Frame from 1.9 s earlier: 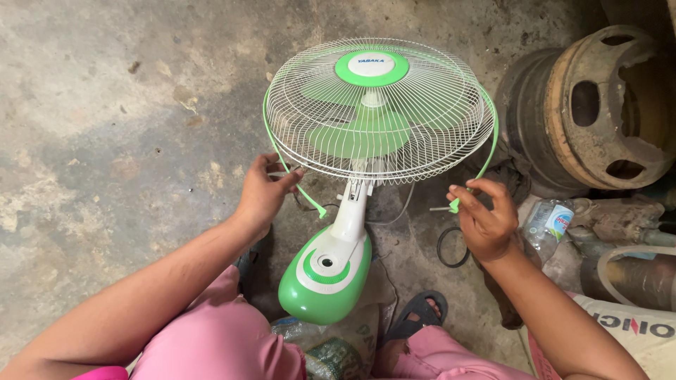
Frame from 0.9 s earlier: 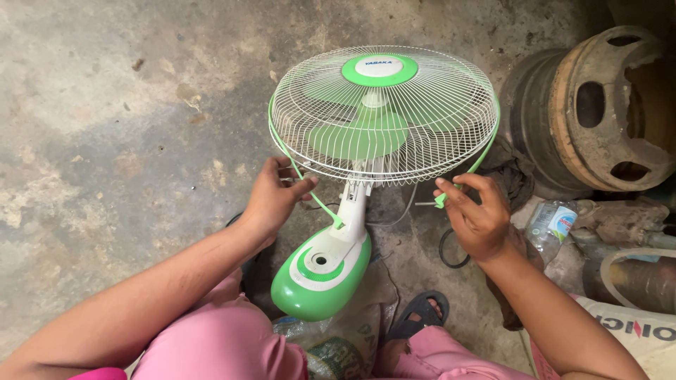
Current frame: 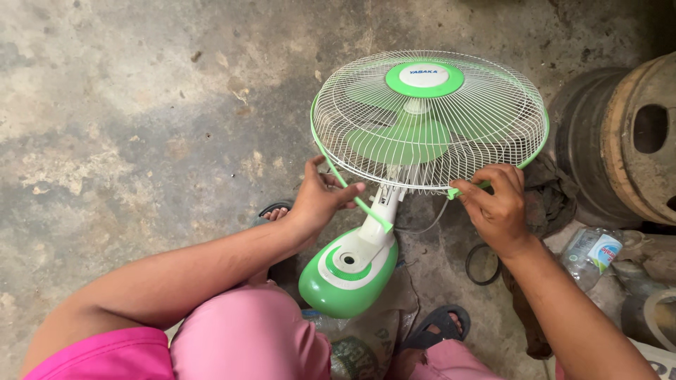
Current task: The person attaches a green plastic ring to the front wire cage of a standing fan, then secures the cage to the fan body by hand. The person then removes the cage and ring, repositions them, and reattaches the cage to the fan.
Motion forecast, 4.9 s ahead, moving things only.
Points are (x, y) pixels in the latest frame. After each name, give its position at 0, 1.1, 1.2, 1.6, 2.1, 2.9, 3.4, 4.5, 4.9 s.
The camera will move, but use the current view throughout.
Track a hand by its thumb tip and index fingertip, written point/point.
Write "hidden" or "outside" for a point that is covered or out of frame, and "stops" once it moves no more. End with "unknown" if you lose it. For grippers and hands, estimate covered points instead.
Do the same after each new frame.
left hand: (359, 187)/(328, 160) (366, 195)/(350, 173) (373, 190)/(356, 170) (365, 189)/(350, 176) (340, 173)/(332, 161) (338, 193)/(333, 192) (359, 197)/(353, 191) (375, 179)/(372, 181) (375, 183)/(372, 187)

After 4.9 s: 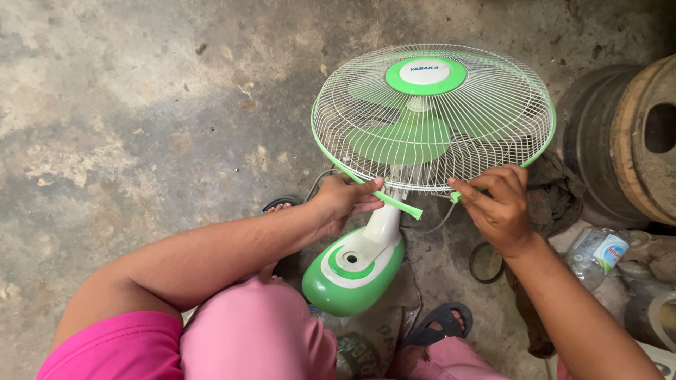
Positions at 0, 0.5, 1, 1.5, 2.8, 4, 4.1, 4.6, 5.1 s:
left hand: (378, 180)/(375, 184) (370, 177)/(369, 181) (371, 177)/(369, 183) (375, 174)/(373, 177) stops
right hand: (459, 194)/(449, 181) (451, 199)/(441, 187) (448, 201)/(439, 190) (448, 197)/(442, 180) (430, 208)/(431, 193) (440, 210)/(431, 195) stops

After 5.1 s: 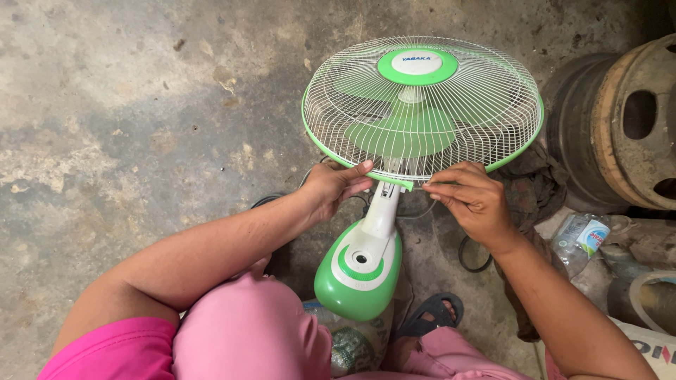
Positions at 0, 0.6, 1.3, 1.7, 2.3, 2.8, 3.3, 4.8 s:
green and white fan body: (384, 203) (385, 202) (386, 203) (386, 202) (386, 203) (383, 204) (383, 205) (372, 209)
left hand: (368, 165)/(361, 166) (367, 164)/(360, 167) (368, 165)/(362, 167) (367, 163)/(360, 165) (370, 162)/(364, 165) (374, 193)/(390, 177) (379, 187)/(389, 176) (382, 186)/(390, 176)
right hand: (431, 197)/(425, 188) (432, 196)/(425, 188) (428, 202)/(422, 190) (439, 199)/(399, 195) (448, 199)/(409, 188) (447, 201)/(407, 189) (435, 191)/(416, 180) (413, 183)/(433, 182)

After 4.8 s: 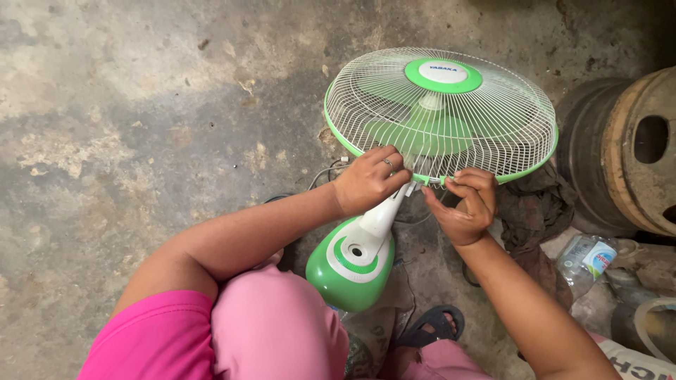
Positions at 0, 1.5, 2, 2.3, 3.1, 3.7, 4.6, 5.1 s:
green plastic ring: (334, 129) (340, 138) (336, 112) (351, 99) (356, 29) outside outside outside
front wire cage with green Yasaka hub: (441, 99) (446, 99) (454, 107) (471, 112) (476, 75) (481, 20) (457, 67) (479, 68)
green and white fan body: (384, 209) (391, 200) (401, 209) (408, 209) (441, 172) (447, 115) (423, 134) (426, 137)
left hand: (396, 186)/(405, 176) (347, 88)/(351, 107) (364, 125)/(351, 120) (387, 126)/(372, 112) (384, 77)/(355, 64) (356, 72)/(322, 13) (346, 93)/(326, 17) (360, 102)/(354, 39)
right hand: (426, 185)/(447, 185) (439, 191)/(460, 190) (467, 227)/(487, 220) (479, 238)/(495, 232) (470, 209)/(485, 206) (434, 186)/(452, 186) (394, 197)/(409, 200) (394, 190)/(397, 192)

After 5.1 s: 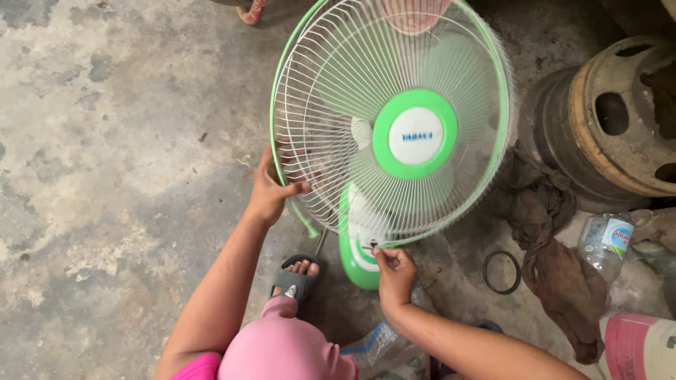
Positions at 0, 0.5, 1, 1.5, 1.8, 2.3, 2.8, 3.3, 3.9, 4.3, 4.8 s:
green plastic ring: (274, 100) (242, 75) (229, 71) (127, 65) (117, 71) (108, 67) (170, 61) (235, 79) (208, 67) (220, 61) (233, 63)
front wire cage with green Yasaka hub: (410, 130) (383, 96) (385, 107) (257, 52) (228, 39) (224, 27) (321, 44) (396, 133) (393, 139) (394, 145) (400, 115)
green and white fan body: (365, 206) (379, 149) (379, 149) (388, 119) (385, 111) (381, 130) (370, 170) (361, 186) stops
left hand: (307, 188)/(290, 139) (302, 161)/(279, 131) (276, 132)/(263, 118) (109, 148)/(108, 136) (82, 149)/(85, 139) (69, 145)/(77, 136) (144, 137)/(159, 136) (269, 186)/(266, 164) (285, 206)/(261, 177) (276, 199)/(263, 180) (295, 186)/(282, 163)
right hand: (377, 251)/(380, 253) (384, 224)/(388, 224) (478, 168)/(480, 165) (383, 138)/(394, 138) (374, 139)/(384, 129) (365, 164)/(389, 147) (343, 196)/(372, 178) (337, 213)/(360, 190) (338, 217)/(349, 190) (381, 196)/(374, 177) (508, 128)/(483, 104)

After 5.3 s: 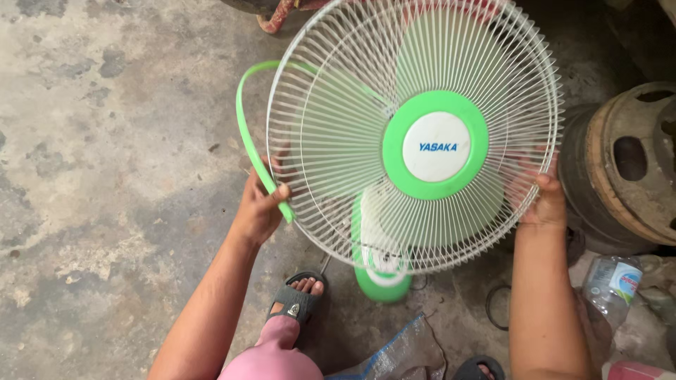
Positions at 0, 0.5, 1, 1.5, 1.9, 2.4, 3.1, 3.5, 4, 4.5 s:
green plastic ring: (244, 76) (260, 78) (257, 72) (263, 51) (265, 50) (264, 52) (307, 56) (302, 43) outside (294, 30)
front wire cage with green Yasaka hub: (431, 142) (417, 150) (416, 152) (418, 152) (419, 154) (418, 154) (433, 111) (433, 119) (439, 101) (437, 63)
green and white fan body: (386, 211) (390, 210) (387, 212) (386, 215) (384, 216) (385, 217) (371, 194) (366, 191) (369, 164) (372, 106)
left hand: (288, 190)/(279, 167) (280, 178)/(281, 166) (282, 183)/(276, 143) (281, 183)/(278, 139) (280, 180)/(278, 140) (277, 184)/(280, 141) (302, 136)/(307, 126) (293, 117)/(308, 112) (308, 127)/(298, 89) (323, 96)/(315, 65)
right hand: (538, 181)/(539, 149) (515, 183)/(519, 160) (524, 167)/(519, 153) (526, 157)/(534, 133) (525, 158)/(538, 137) (520, 162)/(525, 136) (522, 149)/(525, 144) (516, 158)/(514, 153) (548, 136)/(558, 106) (538, 88)/(566, 48)

